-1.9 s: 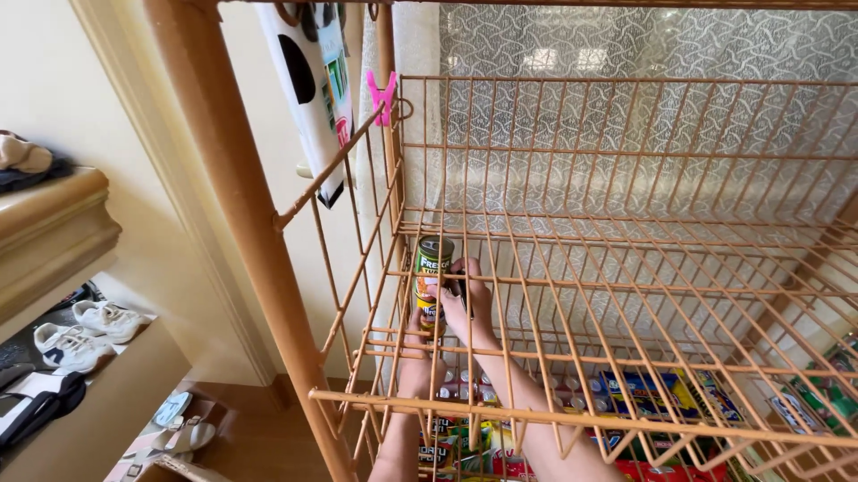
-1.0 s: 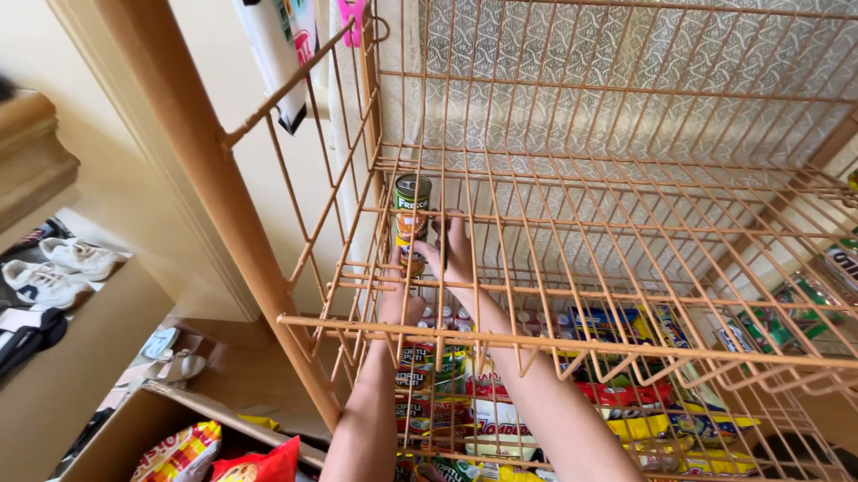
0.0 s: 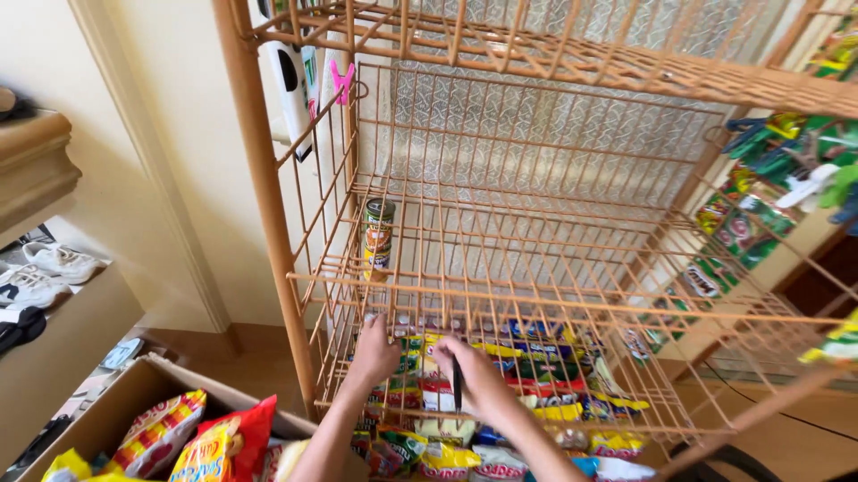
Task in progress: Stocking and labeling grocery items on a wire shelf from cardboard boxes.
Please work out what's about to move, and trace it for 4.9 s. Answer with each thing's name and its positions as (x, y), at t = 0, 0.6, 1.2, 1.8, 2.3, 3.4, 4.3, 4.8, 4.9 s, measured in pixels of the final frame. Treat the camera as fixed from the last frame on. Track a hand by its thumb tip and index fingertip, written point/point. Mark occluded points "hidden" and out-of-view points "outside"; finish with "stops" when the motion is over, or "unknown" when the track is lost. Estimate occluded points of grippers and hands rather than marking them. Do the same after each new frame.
black pen: (457, 383) outside outside outside outside outside outside outside outside
left hand: (392, 343)/(383, 314) outside outside outside outside outside outside outside outside
right hand: (429, 362)/(431, 365) outside outside outside outside outside outside outside outside

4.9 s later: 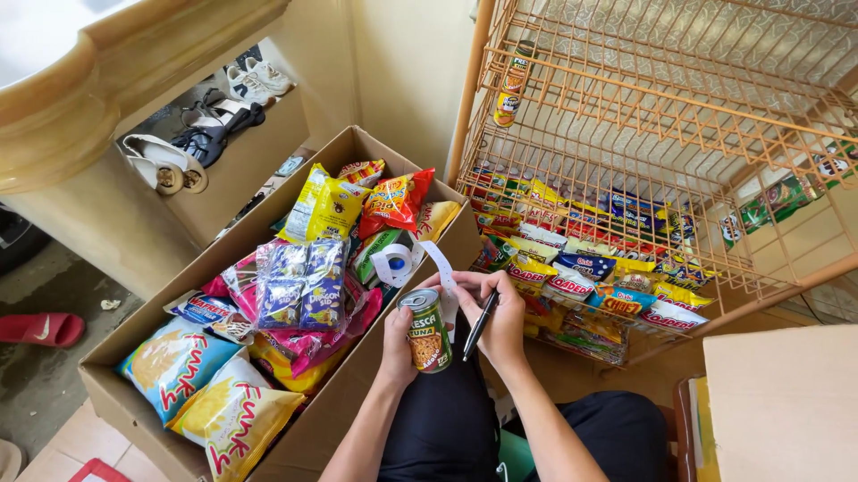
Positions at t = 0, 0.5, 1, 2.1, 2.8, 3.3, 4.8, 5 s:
green Fresca tuna can: (426, 331) (436, 330) (443, 336) (479, 323) (482, 316) (481, 323) (550, 336) (555, 338)
black pen: (480, 324) (484, 320) (495, 311) (514, 380) (510, 430) (535, 419) (626, 432) (650, 455)
left hand: (406, 306)/(438, 281) (423, 310)/(447, 287) (440, 320)/(455, 293) (461, 288)/(483, 296) (455, 287)/(478, 275) (464, 294)/(450, 277) (541, 311)/(543, 273) (545, 315)/(546, 274)
right hand: (459, 286)/(484, 296) (461, 279)/(481, 289) (469, 282)/(493, 289) (489, 333)/(514, 351) (484, 377)/(504, 394) (514, 363)/(538, 382) (587, 349)/(604, 364) (593, 354)/(598, 382)

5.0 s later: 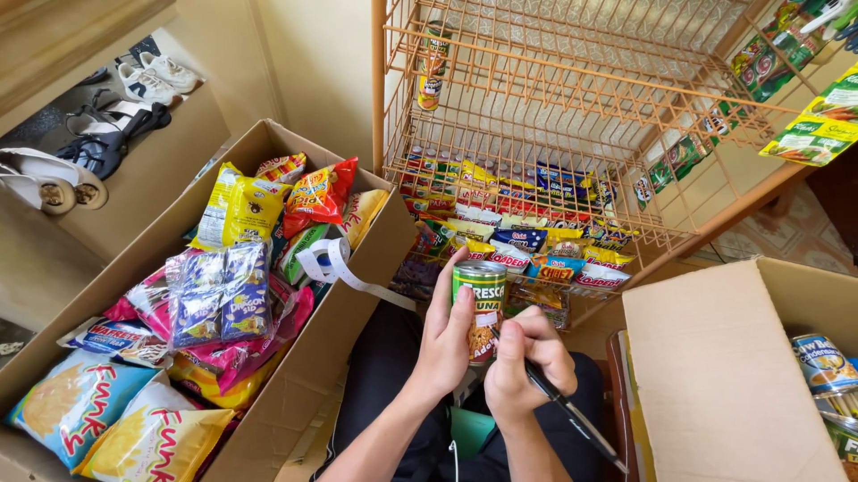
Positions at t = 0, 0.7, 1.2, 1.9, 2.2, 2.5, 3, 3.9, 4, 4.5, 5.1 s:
green Fresca tuna can: (479, 312) (474, 314) (477, 315) (476, 318) (459, 303) (466, 305) (482, 256) (474, 136) (474, 127) (455, 121) (462, 91)
black pen: (566, 407) (553, 397) (561, 400) (575, 380) (560, 369) (555, 364) (540, 298) (502, 179) (497, 171) (482, 122) (473, 103)
left hand: (466, 291)/(465, 251) (463, 291)/(458, 250) (466, 294)/(462, 254) (461, 292)/(469, 256) (440, 278)/(450, 243) (445, 283)/(455, 243) (474, 248)/(475, 213) (471, 165)/(460, 133) (472, 155)/(460, 123) (455, 147)/(448, 137) (448, 107)/(444, 96)
right hand: (509, 321)/(518, 348) (513, 311)/(516, 347) (518, 313)/(521, 352) (525, 322)/(531, 351) (523, 315)/(517, 312) (490, 316)/(513, 307) (492, 281)/(512, 274) (478, 161)/(502, 153) (475, 151)/(499, 142) (490, 100)/(493, 110) (459, 98)/(482, 92)

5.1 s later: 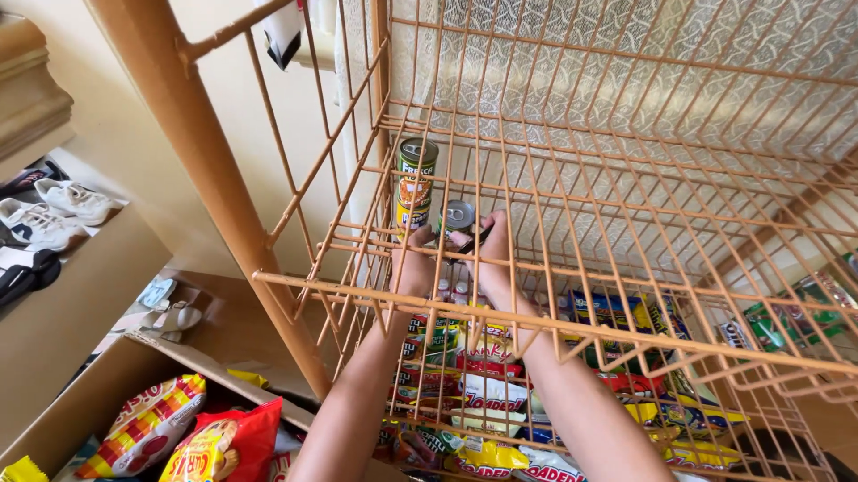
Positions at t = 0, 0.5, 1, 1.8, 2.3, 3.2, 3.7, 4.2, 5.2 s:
black pen: (475, 241) (469, 252) (468, 261) outside hidden outside hidden hidden outside
left hand: (438, 245)/(431, 228) (440, 257)/(440, 232) (445, 273)/(436, 227) (461, 376)/(462, 329) outside outside outside outside outside
right hand: (453, 234)/(487, 224) (458, 247)/(482, 236) (478, 235)/(477, 241) (533, 440)/(549, 430) unknown

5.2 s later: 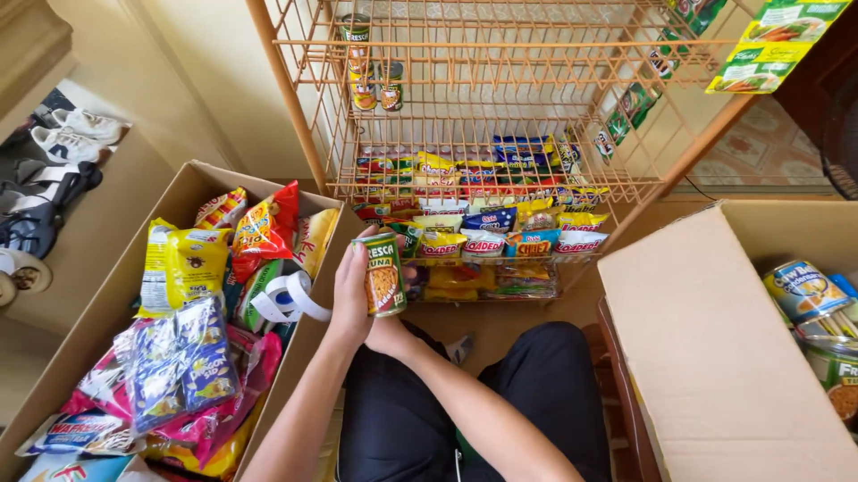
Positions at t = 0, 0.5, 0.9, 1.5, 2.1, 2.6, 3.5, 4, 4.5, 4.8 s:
green Fresca tuna can: (382, 274) (377, 296) (369, 301) (488, 322) (559, 408) (571, 415) (551, 401) (511, 354) (494, 328) (490, 323)
black pen: (550, 299) (465, 296) (481, 318) (614, 374) (694, 451) (626, 424) (606, 398) (620, 353) (522, 408) (518, 453)
white label roll with trailing strip: (286, 297) (292, 288) (287, 293) (288, 295) (306, 296) (314, 293) (310, 297) (302, 295) stops
left hand: (357, 246)/(374, 226) (337, 272)/(367, 249) (329, 281)/(361, 259) (468, 287)/(496, 270) (546, 370)/(577, 346) (565, 385)/(592, 354) (574, 401)/(575, 354) (486, 311)/(527, 301) (466, 295)/(482, 276) (462, 294)/(477, 277)
right hand: (348, 312)/(346, 295) (425, 283)/(447, 279) (449, 289)/(473, 290) (564, 331)/(590, 334) (652, 387)/(679, 397) (618, 361)/(651, 381) (583, 339)/(621, 352) (599, 294)/(627, 312) (509, 341)/(536, 377) (486, 382)/(512, 402)

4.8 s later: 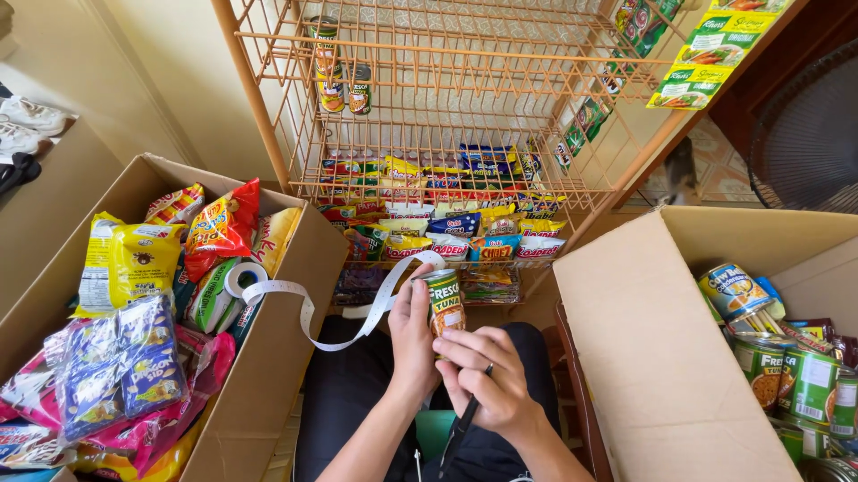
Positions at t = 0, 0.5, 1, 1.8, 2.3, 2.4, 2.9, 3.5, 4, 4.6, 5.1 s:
green Fresca tuna can: (444, 308) (445, 320) (453, 333) (448, 333) (450, 335) (450, 333) (428, 311) (418, 234) (416, 190) (393, 103) (368, 56)
black pen: (464, 422) (567, 419) (544, 417) (534, 415) (539, 412) (542, 408) (540, 350) (484, 249) (472, 205) (434, 132) (394, 72)
white label roll with trailing strip: (253, 283) (254, 276) (248, 281) (245, 281) (243, 282) (245, 280) (250, 272) (248, 259) (248, 266) (364, 210) (376, 189)
left hand: (417, 280)/(433, 265) (413, 285)/(438, 265) (445, 304)/(446, 272) (445, 303)/(444, 271) (445, 305)/(446, 273) (443, 305)/(446, 273) (417, 285)/(422, 257) (411, 210)/(421, 193) (381, 153)/(383, 152) (373, 124)/(367, 127) (372, 122)/(357, 91)
right hand: (436, 358)/(459, 374) (548, 381)/(476, 367) (492, 343)/(501, 377) (485, 326)/(497, 372) (494, 327)/(501, 373) (489, 325)/(499, 370) (500, 304)/(487, 316) (428, 248)/(446, 234) (422, 203)/(442, 191) (398, 118)/(418, 97) (367, 67)/(383, 62)

